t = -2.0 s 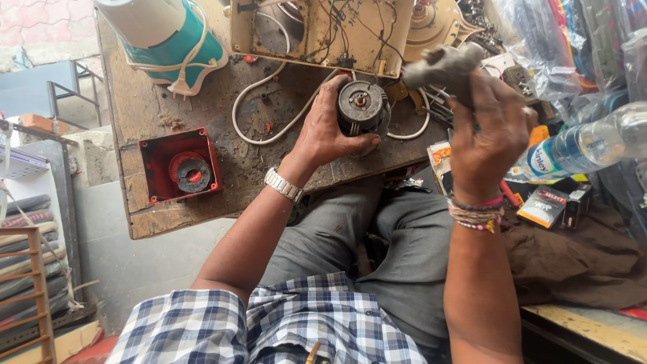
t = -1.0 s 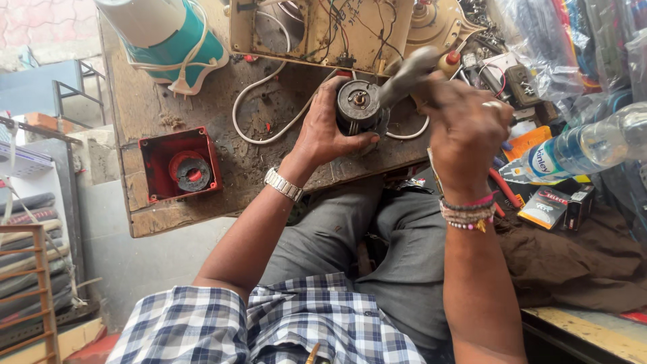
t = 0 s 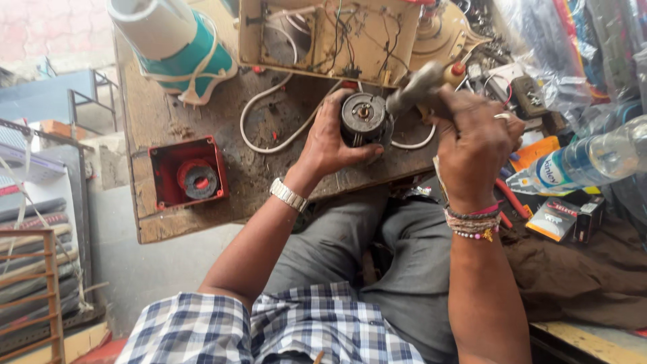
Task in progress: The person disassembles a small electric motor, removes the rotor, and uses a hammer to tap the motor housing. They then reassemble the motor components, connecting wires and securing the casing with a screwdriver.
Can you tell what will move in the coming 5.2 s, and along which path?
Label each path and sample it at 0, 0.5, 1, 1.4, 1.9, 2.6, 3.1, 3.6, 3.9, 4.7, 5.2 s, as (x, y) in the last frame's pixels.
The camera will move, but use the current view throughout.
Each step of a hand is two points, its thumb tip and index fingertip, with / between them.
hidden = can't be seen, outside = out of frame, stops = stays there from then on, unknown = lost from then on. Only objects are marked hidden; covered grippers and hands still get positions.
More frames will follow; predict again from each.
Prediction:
ball-peen hammer with wooden handle: (439, 101) (421, 88) (416, 73) (405, 87) (424, 94) (448, 105) (446, 100) (434, 110) (460, 104) (405, 199) (408, 203)
right hand: (438, 113)/(444, 89) (436, 100)/(430, 74) (424, 93)/(415, 69) (412, 99)/(411, 79) (425, 108)/(431, 87) (445, 116)/(454, 101) (432, 123)/(441, 107) (430, 127)/(442, 106) (450, 121)/(476, 97) (401, 215)/(397, 191) (410, 215)/(391, 201)

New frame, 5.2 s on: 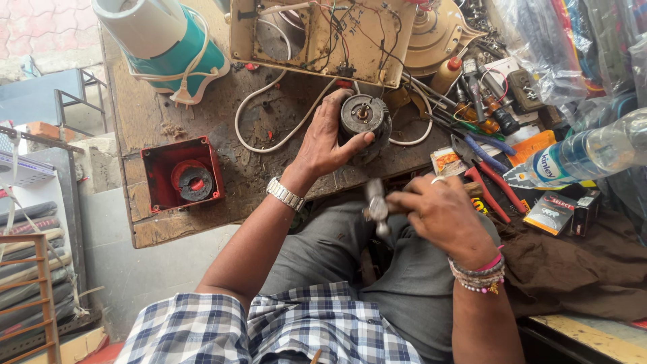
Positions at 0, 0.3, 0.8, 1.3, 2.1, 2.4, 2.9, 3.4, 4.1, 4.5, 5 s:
ball-peen hammer with wooden handle: (406, 201) (418, 187) (406, 193) (442, 142) (432, 155) (449, 131) (437, 118) (374, 85) (430, 111) (466, 123) (455, 165)
left hand: (371, 138)/(349, 89) (369, 135)/(346, 88) (372, 139)/(349, 91) (370, 144)/(350, 92) (370, 147)/(352, 96) (370, 150)/(351, 97) (370, 153)/(352, 99) (372, 154)/(346, 94) (373, 152)/(348, 91) (374, 150)/(353, 90) (377, 155)/(347, 87)
right hand: (409, 213)/(390, 200) (419, 203)/(403, 188) (416, 199)/(401, 186) (436, 156)/(456, 130) (431, 162)/(438, 143) (439, 141)/(460, 117) (430, 137)/(449, 104) (381, 105)/(392, 71) (424, 132)/(437, 101) (460, 143)/(459, 119) (396, 120)/(409, 89)

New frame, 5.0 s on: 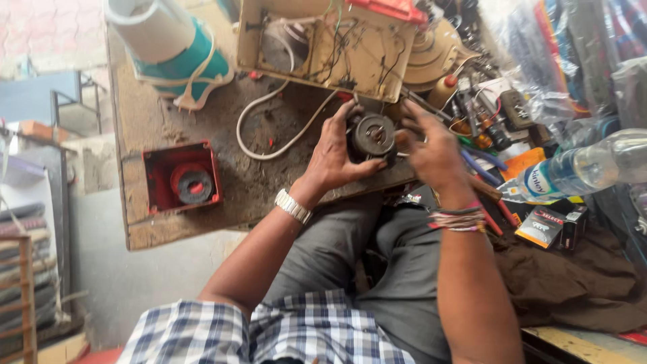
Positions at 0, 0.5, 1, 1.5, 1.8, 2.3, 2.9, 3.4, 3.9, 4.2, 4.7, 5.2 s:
grey metal electric motor: (372, 139) (361, 143) (362, 170) (351, 91) (377, 90) (374, 94) (370, 100) (345, 115) (336, 133) (348, 133) (360, 133) (378, 119)
red square plastic housing with black ring: (182, 178) (182, 178) (182, 178) (182, 178) (182, 178) (182, 178) (182, 178) (182, 178) (182, 178) (182, 178) (182, 178) (231, 164)
left hand: (378, 166)/(351, 100) (315, 161)/(348, 183) (327, 151)/(365, 151) (321, 86)/(335, 66) (367, 90)/(359, 52) (360, 92)/(351, 62) (355, 98)/(351, 71) (337, 124)/(326, 85) (336, 142)/(323, 96) (341, 141)/(332, 91) (162, 156)/(142, 130) (193, 160)/(190, 148)
right hand: (397, 133)/(409, 104) (355, 151)/(379, 110) (357, 193)/(367, 147) (384, 150)/(412, 120) (394, 149)/(396, 119) (397, 144)/(406, 116) (378, 152)/(408, 108) (358, 169)/(379, 120) (344, 170)/(367, 123) (338, 166)/(363, 124) (350, 158)/(369, 125) (368, 144)/(385, 113)

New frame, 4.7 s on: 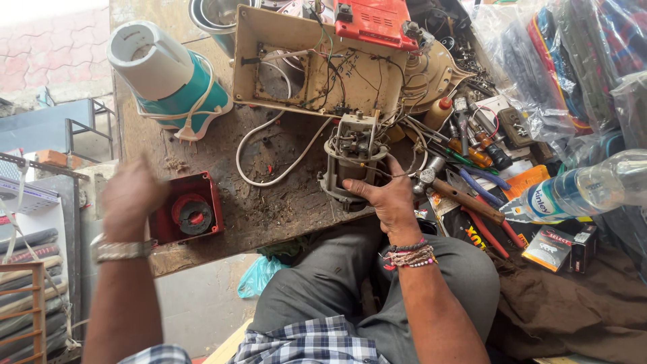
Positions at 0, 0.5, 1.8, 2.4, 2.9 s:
grey metal electric motor: (354, 160) (371, 147) (423, 132) (407, 134) (390, 140)
red square plastic housing with black ring: (185, 208) (228, 192) (336, 179) (336, 178) (337, 184)
left hand: (160, 185)/(142, 160) (190, 189)/(188, 176) (332, 170)/(328, 159) (329, 177)/(324, 166) (348, 173)/(332, 130)
right hand: (344, 186)/(363, 151) (361, 172)/(379, 140) (399, 159)/(437, 128) (386, 162)/(417, 133) (367, 169)/(398, 136)

